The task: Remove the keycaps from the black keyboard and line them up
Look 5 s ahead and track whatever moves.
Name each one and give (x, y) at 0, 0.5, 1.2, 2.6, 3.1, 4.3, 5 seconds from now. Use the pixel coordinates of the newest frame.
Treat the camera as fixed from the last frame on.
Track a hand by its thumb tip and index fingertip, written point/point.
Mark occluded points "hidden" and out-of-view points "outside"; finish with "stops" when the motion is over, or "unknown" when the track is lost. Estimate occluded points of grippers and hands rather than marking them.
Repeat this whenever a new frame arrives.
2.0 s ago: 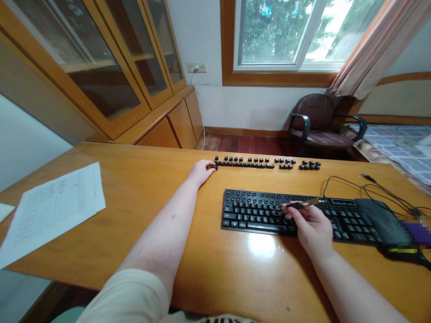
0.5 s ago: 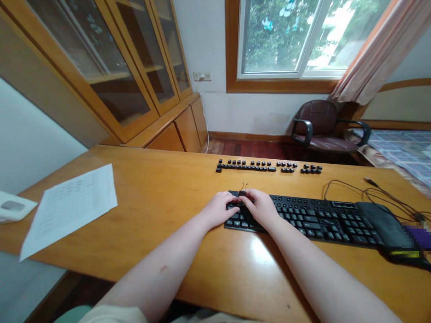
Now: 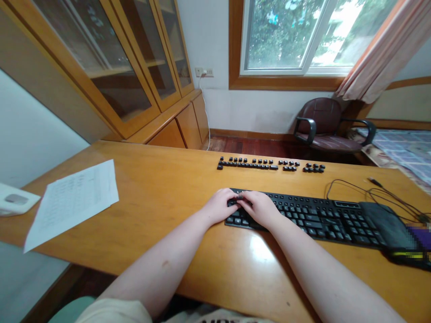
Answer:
wire keycap puller with black handle: (240, 197) (248, 191) (254, 189) (266, 184) stops
small black keycap: hidden hidden (244, 195) (228, 189) (224, 155) (225, 167) (225, 167)
left hand: (239, 205)/(240, 202) (242, 204)/(242, 199) (241, 199)/(243, 192) (230, 190)/(229, 186) (226, 159)/(228, 155) (227, 170)/(228, 166) (227, 170)/(227, 168)
right hand: (239, 202)/(236, 201) (246, 195)/(245, 199) (250, 193)/(244, 194) (264, 186)/(260, 188) stops

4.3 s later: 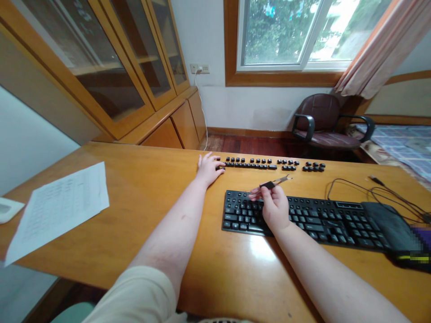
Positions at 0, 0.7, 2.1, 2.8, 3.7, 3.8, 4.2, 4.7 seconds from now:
wire keycap puller with black handle: (267, 186) (267, 186) (264, 187) (247, 190) (248, 194) (248, 194) (246, 199) (257, 189)
left hand: (224, 171)/(225, 167) (224, 170)/(224, 169) (215, 154)/(215, 154) (243, 209)/(244, 201) (245, 207)/(246, 204) (245, 208)/(246, 204) (246, 208)/(246, 206) (245, 203)/(246, 198)
right hand: (264, 188)/(262, 188) (264, 188)/(261, 188) (260, 188)/(258, 188) (246, 195)/(249, 201) (245, 198)/(248, 203) (246, 197)/(248, 203) (245, 202)/(243, 202) (253, 192)/(249, 194)

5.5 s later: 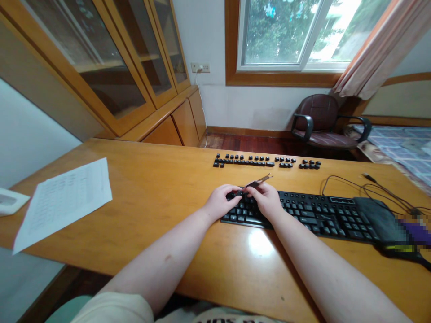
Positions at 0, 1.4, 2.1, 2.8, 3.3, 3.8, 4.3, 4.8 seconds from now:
small black keycap: (241, 192) (240, 192) (239, 193) (243, 195) (229, 164) (225, 164) stops
left hand: (240, 198)/(243, 192) (240, 200)/(242, 193) (243, 204)/(241, 196) (241, 199)/(244, 195) (230, 169)/(231, 163) (228, 168)/(228, 164) stops

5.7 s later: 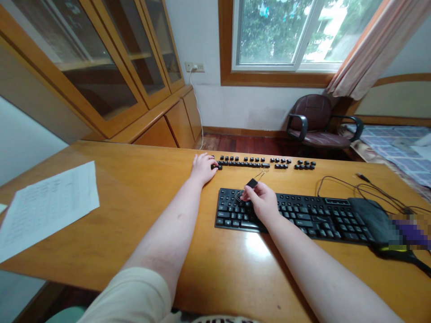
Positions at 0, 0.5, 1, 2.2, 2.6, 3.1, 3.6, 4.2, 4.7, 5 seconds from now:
wire keycap puller with black handle: (252, 184) (252, 183) (251, 184) (245, 189) (242, 198) (246, 196) (255, 187) (254, 188) (251, 188) (250, 189)
left hand: (217, 168)/(218, 167) (217, 168)/(218, 165) (216, 169)/(220, 166) (237, 200)/(240, 192) (240, 207)/(244, 199) (243, 205)/(244, 203) (243, 204)/(246, 195) (240, 202)/(242, 192) (242, 205)/(241, 195) (243, 206)/(240, 195)
right hand: (246, 187)/(246, 192) (246, 187)/(246, 192) (246, 187)/(245, 192) (242, 193)/(247, 200) (239, 204)/(238, 202) (240, 201)/(242, 203) (247, 190)/(247, 195) (245, 193)/(244, 196) (243, 194)/(245, 199) (242, 195)/(244, 199)

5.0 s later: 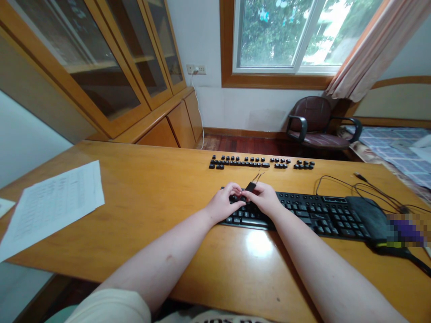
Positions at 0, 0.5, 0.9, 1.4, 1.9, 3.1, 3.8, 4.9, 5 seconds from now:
wire keycap puller with black handle: (251, 188) (253, 185) (251, 185) (258, 182) (258, 181) (258, 181) (258, 181) (252, 190) (250, 192)
small black keycap: (240, 196) (245, 197) (243, 198) (231, 179) (226, 164) (225, 167) stops
left hand: (244, 204)/(241, 193) (244, 202)/(248, 197) (244, 201)/(246, 200) (233, 182)/(234, 176) (228, 166)/(229, 162) (227, 169)/(227, 168) (227, 169)/(227, 166) (249, 206)/(247, 200) (249, 206)/(245, 201)
right hand: (243, 193)/(244, 197) (244, 190)/(246, 195) (244, 190)/(246, 196) (249, 184)/(250, 191) (249, 183)/(250, 191) (250, 184)/(251, 190) (250, 183)/(251, 190) (248, 195)/(247, 195) (248, 197)/(247, 198)

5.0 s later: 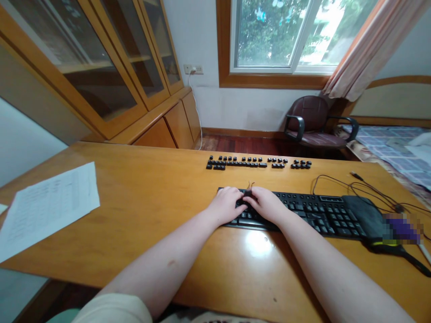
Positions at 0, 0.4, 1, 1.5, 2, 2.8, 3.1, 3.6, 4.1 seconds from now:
wire keycap puller with black handle: (247, 193) (249, 195) (250, 193) (251, 192) (248, 198) (251, 192) (259, 185) (258, 190) (256, 190)
left hand: (246, 207)/(242, 202) (247, 205)/(244, 202) (247, 206)/(245, 202) (247, 206)/(245, 201) (247, 205)/(245, 201) (246, 208)/(245, 200) (246, 207)/(246, 199) (245, 199)/(247, 193) (245, 199)/(249, 193)
right hand: (245, 198)/(244, 199) (246, 200)/(246, 200) (247, 197)/(248, 199) (248, 196)/(249, 199) (246, 203)/(246, 205) (248, 196)/(249, 200) (255, 187)/(254, 192) (252, 193)/(250, 193) (251, 195)/(249, 196)

